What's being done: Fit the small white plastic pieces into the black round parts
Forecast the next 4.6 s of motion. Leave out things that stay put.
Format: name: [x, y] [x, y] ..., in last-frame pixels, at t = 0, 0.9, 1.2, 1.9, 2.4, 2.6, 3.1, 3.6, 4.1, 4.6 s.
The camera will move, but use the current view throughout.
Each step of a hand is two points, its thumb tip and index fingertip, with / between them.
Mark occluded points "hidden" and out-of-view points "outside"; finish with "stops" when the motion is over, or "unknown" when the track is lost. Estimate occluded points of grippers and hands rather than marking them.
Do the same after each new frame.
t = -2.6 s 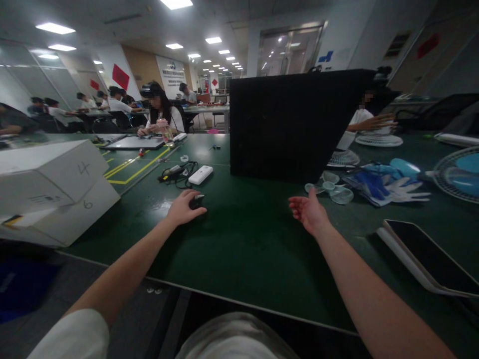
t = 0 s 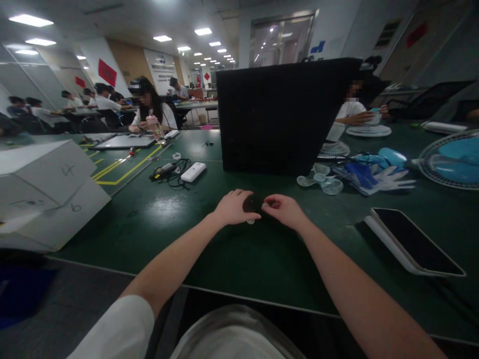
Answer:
black round plastic part: [251, 204] [242, 208] [233, 199] [242, 211] stops
small white plastic disc: [251, 220] [252, 222] [252, 223] [244, 212] [240, 205] [240, 205] [244, 211] [243, 213] [244, 212] [243, 208]
white plastic piece with pointed stem: hidden hidden hidden hidden [271, 214] [273, 219] [261, 207] [250, 212] [252, 210] [251, 208]
left hand: [260, 215]/[255, 194] [241, 218]/[241, 196] [230, 204]/[229, 192] [245, 222]/[245, 206] [237, 210]/[235, 197] [238, 210]/[235, 198] [242, 217]/[240, 203] [243, 220]/[242, 206] [243, 218]/[241, 205] [244, 215]/[241, 202]
right hand: [263, 208]/[263, 203] [249, 222]/[247, 202] [251, 225]/[248, 217] [248, 216]/[245, 216] [273, 211]/[266, 207] [275, 218]/[268, 217] [263, 206]/[263, 206] [253, 211]/[253, 211] [315, 183]/[291, 185] [315, 183]/[291, 185]

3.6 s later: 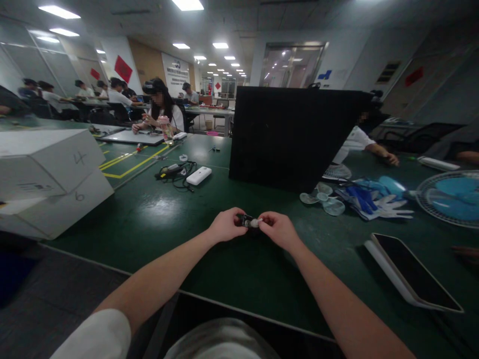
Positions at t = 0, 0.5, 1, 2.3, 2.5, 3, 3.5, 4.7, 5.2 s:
black round plastic part: [245, 220] [246, 220] [245, 217] [164, 203] [167, 205] [169, 199] [175, 200] [218, 199] [275, 219]
left hand: [246, 230]/[246, 216] [246, 228]/[245, 214] [248, 225]/[245, 212] [165, 200]/[162, 192] [168, 202]/[167, 195] [179, 199]/[170, 187] [184, 201]/[177, 195] [224, 201]/[222, 196] [279, 225]/[281, 218]
right hand: [258, 223]/[257, 222] [319, 202]/[296, 201] [319, 202]/[295, 201] [325, 205]/[299, 201] [325, 204]/[298, 201] [323, 203]/[297, 201] stops

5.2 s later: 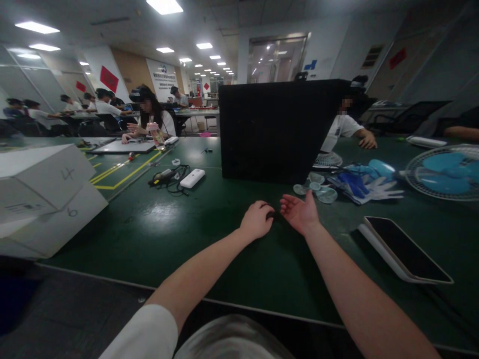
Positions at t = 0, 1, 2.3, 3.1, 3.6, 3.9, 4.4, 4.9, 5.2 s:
black round plastic part: [269, 213] [246, 215] [238, 219] stops
small white plastic disc: hidden hidden [247, 215] [241, 222] [241, 219] [240, 222] [237, 217] stops
white plastic piece with pointed stem: hidden hidden hidden hidden hidden hidden [253, 218] [255, 216] [262, 216]
left hand: [273, 218]/[275, 212] [254, 228]/[248, 202] [239, 227]/[238, 212] [241, 229]/[241, 215] [241, 229]/[240, 214] [240, 229]/[241, 214] [235, 223]/[235, 210] stops
right hand: [311, 191]/[288, 194] [253, 221]/[247, 205] [249, 217]/[249, 215] [247, 225]/[243, 225] [245, 224]/[241, 224] [248, 224]/[244, 222] [255, 221]/[256, 220] [254, 219]/[251, 213] [260, 219]/[260, 213]

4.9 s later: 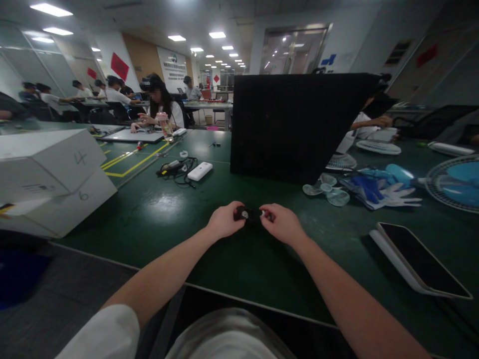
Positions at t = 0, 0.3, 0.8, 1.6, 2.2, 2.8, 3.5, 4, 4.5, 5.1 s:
black round plastic part: [244, 213] [244, 214] [245, 215] [244, 214] [243, 213] [223, 205] [173, 197] [182, 199] [183, 197] [213, 197]
small white plastic disc: [245, 214] [245, 215] [246, 216] [245, 215] [244, 214] [226, 206] hidden hidden hidden hidden
white plastic piece with pointed stem: [263, 213] [270, 214] [263, 209] [254, 215] [252, 213] [231, 203] [179, 199] [188, 197] [196, 196] [234, 209]
left hand: [243, 220]/[244, 206] [243, 221]/[244, 207] [245, 222]/[245, 208] [246, 223]/[244, 209] [243, 222]/[243, 209] [225, 212]/[223, 200] [175, 200]/[175, 189] [186, 199]/[182, 186] [191, 199]/[185, 191] [225, 200]/[219, 194]
right hand: [262, 216]/[259, 210] [268, 217]/[268, 211] [265, 208]/[263, 207] [288, 192]/[277, 199] [317, 192]/[292, 194] [315, 192]/[292, 195] [315, 192]/[293, 195] [313, 192]/[292, 195] stops

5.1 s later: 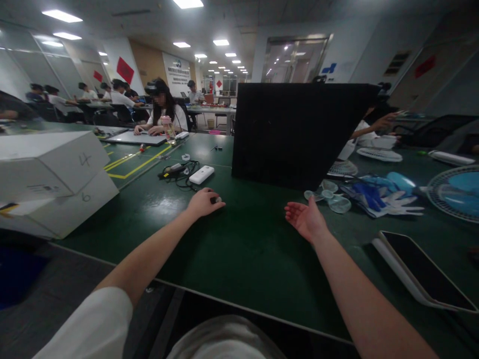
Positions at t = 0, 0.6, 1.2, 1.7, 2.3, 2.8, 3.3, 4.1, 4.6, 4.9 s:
black round plastic part: [214, 200] [277, 228] [256, 213] [257, 210] [253, 216] [255, 215] [244, 215] [246, 218] stops
small white plastic disc: hidden hidden [257, 215] hidden hidden hidden [246, 215] [248, 220] stops
white plastic piece with pointed stem: [236, 214] [285, 233] hidden hidden hidden hidden [267, 213] [258, 219] [261, 218] [255, 223]
left hand: [226, 205]/[220, 199] [287, 240]/[285, 230] [243, 192]/[258, 198] [266, 217]/[262, 200] [256, 227]/[261, 211] [258, 227]/[262, 211] [247, 221]/[244, 207] [247, 227]/[251, 212] stops
right hand: [313, 198]/[292, 202] [315, 197]/[291, 202] [260, 228]/[264, 202] [263, 223]/[261, 205] [264, 227]/[261, 227] [263, 219]/[260, 219] [277, 208]/[278, 204] [262, 218]/[260, 218] [264, 216]/[263, 217] [257, 221]/[256, 223]

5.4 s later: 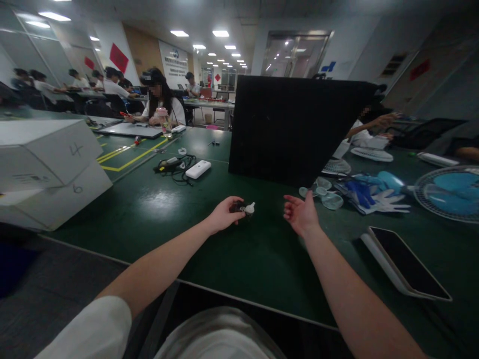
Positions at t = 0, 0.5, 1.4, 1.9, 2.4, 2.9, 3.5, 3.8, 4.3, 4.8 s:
black round plastic part: [238, 207] [238, 207] [177, 192] [169, 199] [166, 192] [188, 184] [253, 207] [281, 221] [253, 200] [251, 207]
small white plastic disc: [242, 208] [241, 208] hidden hidden [196, 186] [196, 186] [196, 186] [196, 186] [196, 186] hidden
white plastic piece with pointed stem: [250, 208] [248, 207] [185, 191] [173, 195] hidden hidden hidden hidden [264, 222] hidden
left hand: [245, 215]/[244, 202] [243, 212]/[242, 200] [182, 191]/[178, 179] [163, 198]/[170, 184] [177, 192]/[162, 179] [199, 186]/[191, 180] [259, 213]/[258, 204] [287, 226]/[286, 217] [251, 185]/[252, 187] [253, 210]/[251, 198]
right hand: [310, 189]/[285, 195] [307, 191]/[286, 199] [307, 192]/[287, 198] [306, 191]/[287, 196] [303, 191]/[285, 197] [298, 192]/[283, 200] [297, 191]/[283, 200] [297, 191]/[283, 200] [273, 201]/[270, 200] [255, 218]/[255, 205]

